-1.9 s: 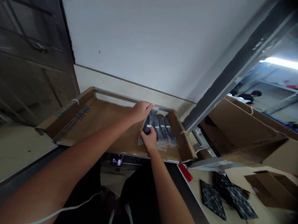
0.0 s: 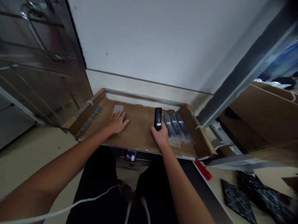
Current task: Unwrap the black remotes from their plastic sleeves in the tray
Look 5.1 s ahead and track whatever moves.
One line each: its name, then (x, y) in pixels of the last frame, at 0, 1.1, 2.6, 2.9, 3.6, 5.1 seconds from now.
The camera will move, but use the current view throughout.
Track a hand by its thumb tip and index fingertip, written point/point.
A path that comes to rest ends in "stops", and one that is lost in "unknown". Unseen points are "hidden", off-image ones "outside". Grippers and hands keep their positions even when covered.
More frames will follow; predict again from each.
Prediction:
black remote control: (158, 121) (157, 121) (113, 111) (113, 111) (110, 116) (110, 116)
clear plastic sleeve: (117, 114) (102, 113) stops
left hand: (128, 121)/(125, 113) (121, 119)/(121, 112) (117, 113)/(113, 109) (116, 114)/(113, 111) (126, 115)/(126, 114) (137, 123)/(137, 125)
right hand: (152, 126)/(155, 126) (152, 126)/(155, 126) (153, 125)/(154, 123) (153, 125)/(154, 123) (155, 125)/(155, 124) (132, 161)/(135, 153)

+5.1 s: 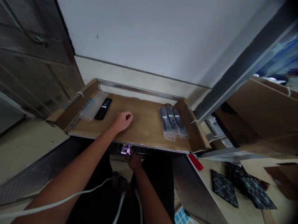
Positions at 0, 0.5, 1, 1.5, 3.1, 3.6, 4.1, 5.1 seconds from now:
black remote control: (165, 119) (165, 119) (165, 119) (165, 119) (147, 118) stops
clear plastic sleeve: (166, 123) (166, 123) (166, 123) (166, 123) (147, 118) stops
left hand: (132, 117)/(133, 119) (132, 117)/(133, 119) (132, 117)/(132, 119) (132, 117)/(133, 119) (127, 156)/(126, 148) (122, 154)/(122, 149) stops
right hand: (128, 154)/(131, 147) (122, 160)/(122, 153) (122, 161)/(123, 152) (135, 150)/(134, 148) (146, 122)/(151, 121) stops

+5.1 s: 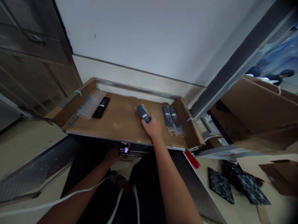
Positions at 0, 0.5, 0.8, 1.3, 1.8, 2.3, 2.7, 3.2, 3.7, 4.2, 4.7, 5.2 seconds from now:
black remote control: (145, 116) (145, 115) (145, 115) (145, 115) (145, 115) (149, 114) (153, 117) (150, 117) (150, 116) (151, 115) (151, 111) (149, 113)
clear plastic sleeve: (145, 116) (145, 115) (145, 115) (145, 115) (145, 115) (149, 114) (153, 120) (151, 119) (150, 118) (151, 116) (151, 110) (148, 111)
left hand: (121, 153)/(120, 150) (121, 153)/(121, 147) (118, 157)/(124, 146) (119, 155)/(123, 147) (120, 155)/(123, 145) (123, 154)/(124, 155) (135, 103)/(135, 107) (149, 98)/(146, 105) (149, 96)/(143, 105) (156, 94)/(147, 101) (159, 85)/(148, 92) (154, 89)/(143, 95)
right hand: (144, 120)/(149, 119) (144, 120)/(149, 119) (144, 120)/(149, 119) (144, 120)/(149, 119) (144, 120)/(149, 119) (145, 118)/(150, 118) (153, 114)/(151, 118) (146, 120)/(149, 119) (145, 120)/(148, 122) (144, 121)/(147, 121) (147, 121)/(149, 121) (148, 122)/(150, 122)

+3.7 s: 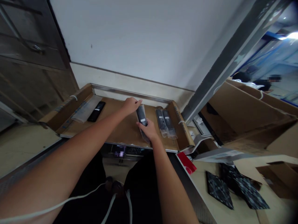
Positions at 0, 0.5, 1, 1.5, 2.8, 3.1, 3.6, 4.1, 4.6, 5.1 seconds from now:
clear plastic sleeve: (143, 121) (144, 119) (143, 113) (141, 114) (144, 113) (145, 108) (134, 88) (105, 109) (115, 117) (130, 125)
left hand: (142, 100)/(136, 108) (147, 99)/(139, 105) (149, 90)/(140, 96) (145, 94)/(136, 100) (151, 93)/(140, 97) (154, 86)/(142, 91) (133, 56)/(122, 69) (116, 84)/(107, 90) (130, 91)/(121, 95) (142, 93)/(131, 98)
right hand: (138, 123)/(142, 125) (137, 123)/(141, 124) (140, 124)/(142, 124) (141, 125)/(143, 125) (141, 124)/(143, 123) (141, 123)/(143, 122) (142, 123)/(144, 122) (141, 121)/(145, 120) (143, 118)/(145, 117) (131, 110)/(134, 122)

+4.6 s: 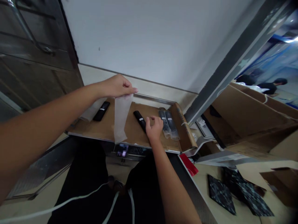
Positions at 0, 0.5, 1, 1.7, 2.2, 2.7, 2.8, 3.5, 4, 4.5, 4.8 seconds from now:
clear plastic sleeve: (121, 117) (135, 126) (127, 115) (128, 118) (128, 118) (128, 120) (129, 120) (132, 122) (127, 128) (116, 118) (103, 100)
left hand: (136, 92)/(127, 96) (148, 95)/(137, 99) (131, 85)/(123, 91) (126, 87)/(119, 95) (125, 88)/(117, 95) (125, 90)/(117, 98) (125, 90)/(117, 98) (122, 96)/(118, 98) (125, 125)/(126, 123) (116, 124)/(119, 120) (99, 110)/(100, 106)
right hand: (147, 119)/(149, 118) (137, 111)/(139, 123) (136, 131)/(136, 132) (142, 134)/(139, 136) (135, 141)/(135, 142) (134, 143)/(135, 144) (134, 143)/(135, 144) (138, 139)/(135, 143) (133, 137)/(131, 141) (149, 129)/(147, 132) (148, 129)/(146, 130)

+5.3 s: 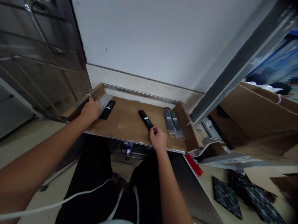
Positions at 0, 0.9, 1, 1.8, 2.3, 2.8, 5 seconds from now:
black remote control: (146, 121) (146, 121) (146, 121) (145, 119) (154, 114) (163, 114) hidden
left hand: (96, 108)/(97, 105) (99, 112)/(100, 111) (100, 111)/(101, 109) (127, 114)/(128, 114) stops
right hand: (152, 129)/(151, 130) (152, 130)/(151, 130) (152, 130)/(151, 130) (144, 122)/(151, 120) (150, 120)/(152, 120) (155, 119)/(156, 120) unknown

